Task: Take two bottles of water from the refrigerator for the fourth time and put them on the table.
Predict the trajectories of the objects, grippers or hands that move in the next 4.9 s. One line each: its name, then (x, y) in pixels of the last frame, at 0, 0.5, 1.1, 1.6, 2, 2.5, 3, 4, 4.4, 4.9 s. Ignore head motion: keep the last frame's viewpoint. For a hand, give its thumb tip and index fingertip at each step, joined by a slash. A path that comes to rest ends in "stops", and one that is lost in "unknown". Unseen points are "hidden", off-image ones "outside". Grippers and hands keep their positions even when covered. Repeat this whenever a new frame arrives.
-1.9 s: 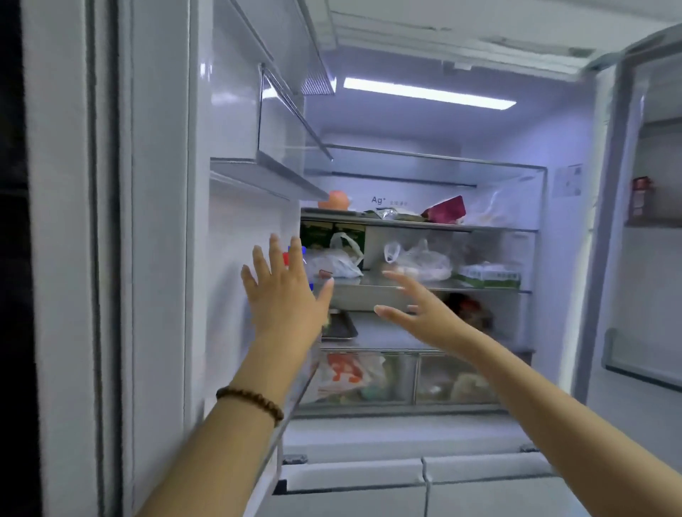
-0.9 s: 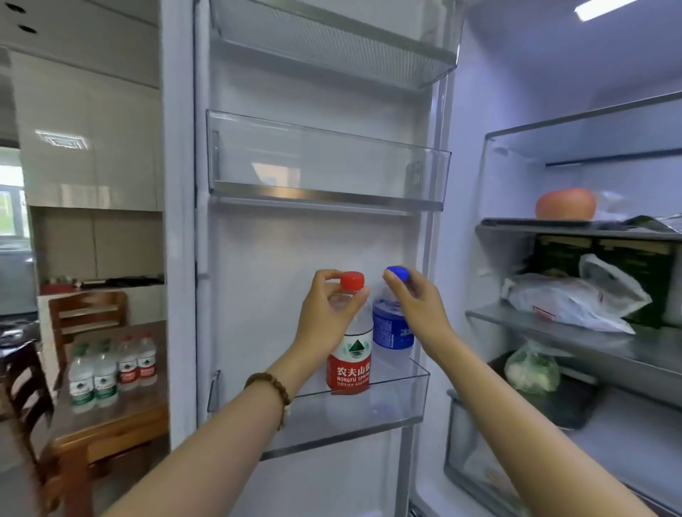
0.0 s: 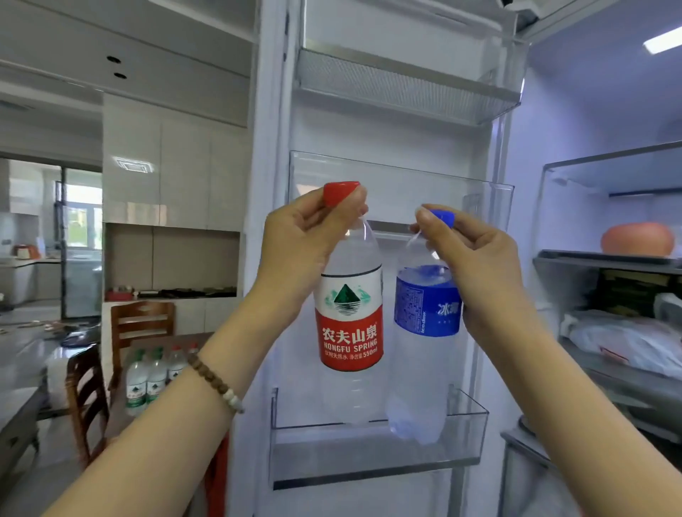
red-capped water bottle with red label: (350, 309) outside (25, 345) (130, 330) (162, 333) (177, 346) (179, 355) (175, 357) (171, 359) hidden
blue-capped water bottle with blue label: (426, 325) (79, 360) (79, 348) (157, 332) (182, 338) (193, 352) (193, 356) (191, 358) (186, 355) hidden
left hand: (358, 188)/(361, 185) (37, 230)/(66, 229) (65, 295)/(76, 291) (153, 311)/(156, 306) (179, 325)/(181, 321) (188, 342)/(185, 341) (185, 354)/(183, 350) (181, 351)/(180, 347) (201, 328)/(202, 322) (246, 314)/(259, 303)
right hand: (423, 212)/(423, 203) (105, 249)/(119, 240) (91, 297)/(106, 290) (163, 311)/(171, 305) (188, 325)/(195, 321) (192, 345)/(198, 341) (190, 351)/(195, 345) (188, 352)/(193, 349) (220, 334)/(231, 328) (240, 312)/(255, 289)

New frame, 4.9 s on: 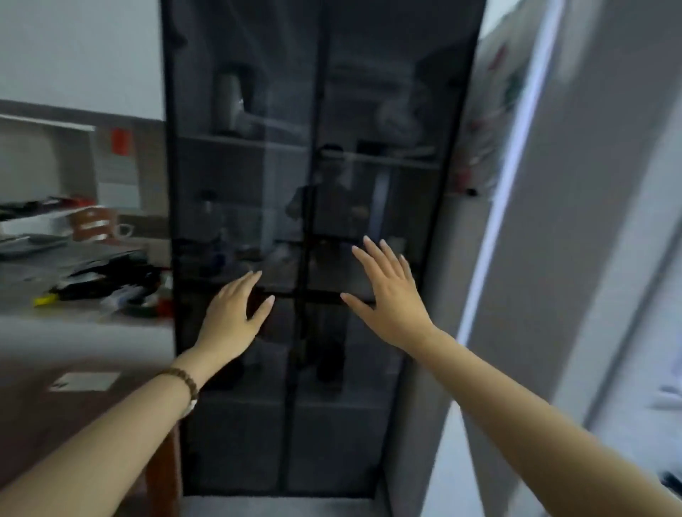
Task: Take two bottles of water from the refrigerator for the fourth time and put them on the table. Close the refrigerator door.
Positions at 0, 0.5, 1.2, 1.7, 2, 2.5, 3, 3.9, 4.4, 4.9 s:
plain white refrigerator door: (591, 245) (591, 245) (654, 220) (623, 209) (585, 204) (539, 202) (555, 209) (588, 227) stops
left hand: (274, 294)/(260, 267) (608, 263)/(586, 226) outside (668, 257)/(662, 223) (649, 252)/(639, 225) (606, 246)/(596, 223) (600, 245)/(595, 222) outside outside outside
right hand: (343, 288)/(356, 240) (673, 287)/outside outside outside (676, 260)/outside (618, 246)/(637, 229) (616, 248)/(630, 230) outside outside outside

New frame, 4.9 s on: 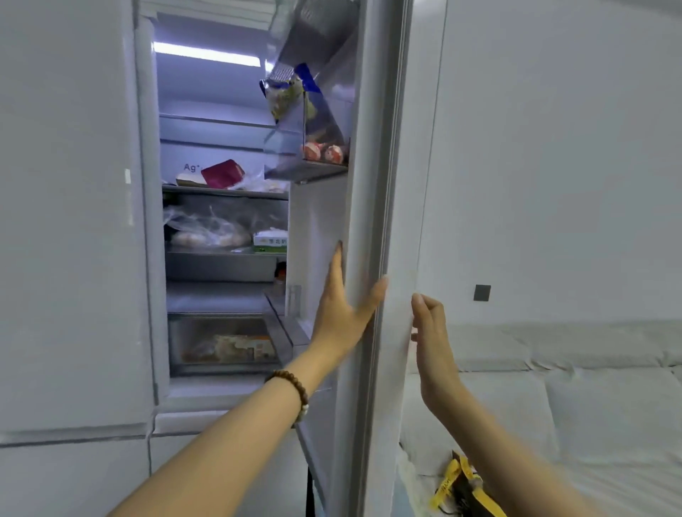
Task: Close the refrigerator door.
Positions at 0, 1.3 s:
white refrigerator door with blue energy label: (368, 235) (238, 206)
left hand: (389, 276)/(340, 239) (138, 243)/(119, 212)
right hand: (416, 295)/(404, 294) (166, 257)/(181, 232)

